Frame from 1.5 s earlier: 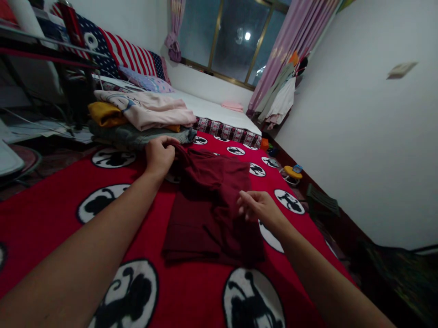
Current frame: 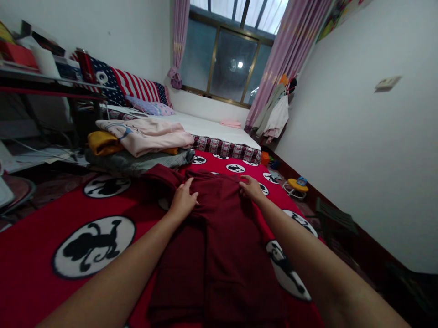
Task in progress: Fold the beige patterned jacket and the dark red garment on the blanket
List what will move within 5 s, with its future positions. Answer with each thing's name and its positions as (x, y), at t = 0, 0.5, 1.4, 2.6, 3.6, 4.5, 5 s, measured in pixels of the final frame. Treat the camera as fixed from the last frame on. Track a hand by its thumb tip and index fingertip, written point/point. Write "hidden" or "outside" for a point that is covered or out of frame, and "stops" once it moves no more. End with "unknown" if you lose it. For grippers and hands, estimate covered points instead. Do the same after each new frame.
dark red garment: (216, 232) (215, 236) (206, 229) (219, 235) (218, 236) (223, 238) (222, 237)
left hand: (196, 193)/(195, 179) (196, 195)/(201, 189) (139, 172)/(141, 187) (220, 220)/(228, 211) (204, 176)/(205, 179) (221, 218)/(210, 223) (195, 211)/(202, 207)
right hand: (240, 185)/(238, 179) (226, 189)/(229, 178) (201, 209)/(200, 199) (249, 190)/(252, 193) (257, 201)/(261, 193) (267, 205)/(280, 195) (265, 204)/(278, 195)

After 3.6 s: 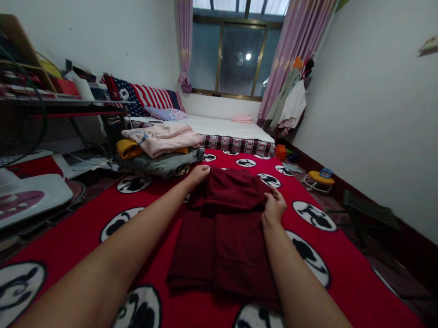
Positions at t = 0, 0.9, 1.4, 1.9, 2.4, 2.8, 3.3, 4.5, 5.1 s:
left hand: (212, 171)/(213, 174) (228, 208)/(218, 213) (204, 202)/(210, 199) (224, 194)/(220, 183) (198, 171)/(200, 169) (220, 192)/(222, 191) (225, 188)/(219, 172) (205, 175)/(206, 175) (240, 177)/(239, 174)
right hand: (265, 193)/(270, 185) (276, 196)/(291, 185) (274, 195)/(289, 186) (275, 198)/(292, 189) (247, 192)/(239, 186) (243, 191)/(239, 187) (245, 185)/(238, 179) (234, 211)/(235, 209) (245, 201)/(247, 198)

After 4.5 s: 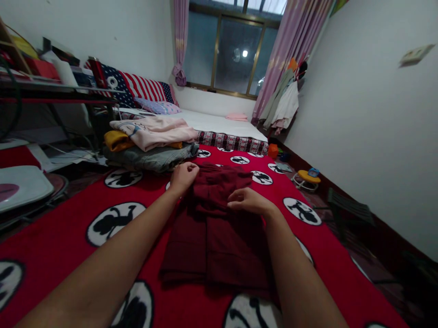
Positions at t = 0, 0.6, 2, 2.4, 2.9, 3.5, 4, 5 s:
left hand: (199, 170)/(201, 171) (234, 174)/(233, 171) (201, 206)/(203, 207) (197, 209)/(198, 205) (195, 205)/(204, 190) (207, 213)/(216, 206) (207, 218)/(209, 218) (218, 182)/(222, 179)
right hand: (227, 207)/(229, 205) (238, 197)/(241, 194) (212, 200)/(210, 202) (227, 185)/(232, 178) (250, 190)/(247, 181) (218, 195)/(223, 186) (228, 181)/(225, 178) (234, 193)/(236, 185)

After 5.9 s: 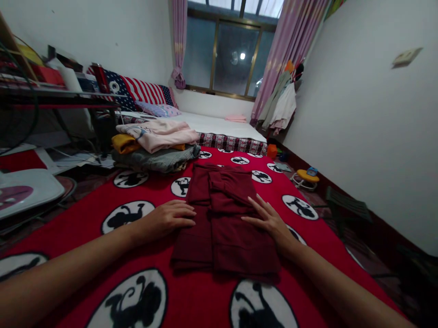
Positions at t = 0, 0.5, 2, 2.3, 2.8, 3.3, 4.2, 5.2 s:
dark red garment: (223, 219) (227, 189) (223, 187) (220, 186) (231, 177) (236, 180) (251, 157) (225, 176)
left hand: (184, 221)/(196, 226) (193, 180)/(197, 181) (217, 175)/(212, 169) (205, 173)/(194, 167) (219, 164)/(217, 156) (228, 164)/(222, 155) (220, 162)/(235, 182) (209, 174)/(201, 163)
right hand: (254, 228)/(242, 219) (254, 190)/(251, 188) (233, 179)/(239, 173) (235, 180)/(241, 175) (213, 185)/(223, 165) (213, 188)/(229, 162) (267, 152)/(270, 149) (252, 174)/(262, 170)

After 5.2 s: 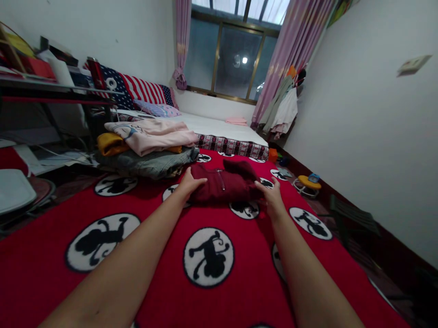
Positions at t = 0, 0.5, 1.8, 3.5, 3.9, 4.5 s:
dark red garment: (226, 184) (233, 206) (232, 211) (225, 185) (246, 137) (254, 165)
left hand: (207, 181)/(199, 169) (219, 181)/(216, 173) (211, 187)/(203, 176) (202, 177)/(201, 173) (203, 179)/(202, 175) (203, 182)/(204, 179)
right hand: (256, 183)/(267, 178) (260, 176)/(263, 182) (244, 194)/(256, 197) (248, 170)/(246, 160) (260, 124)/(261, 115) (245, 183)/(252, 178)

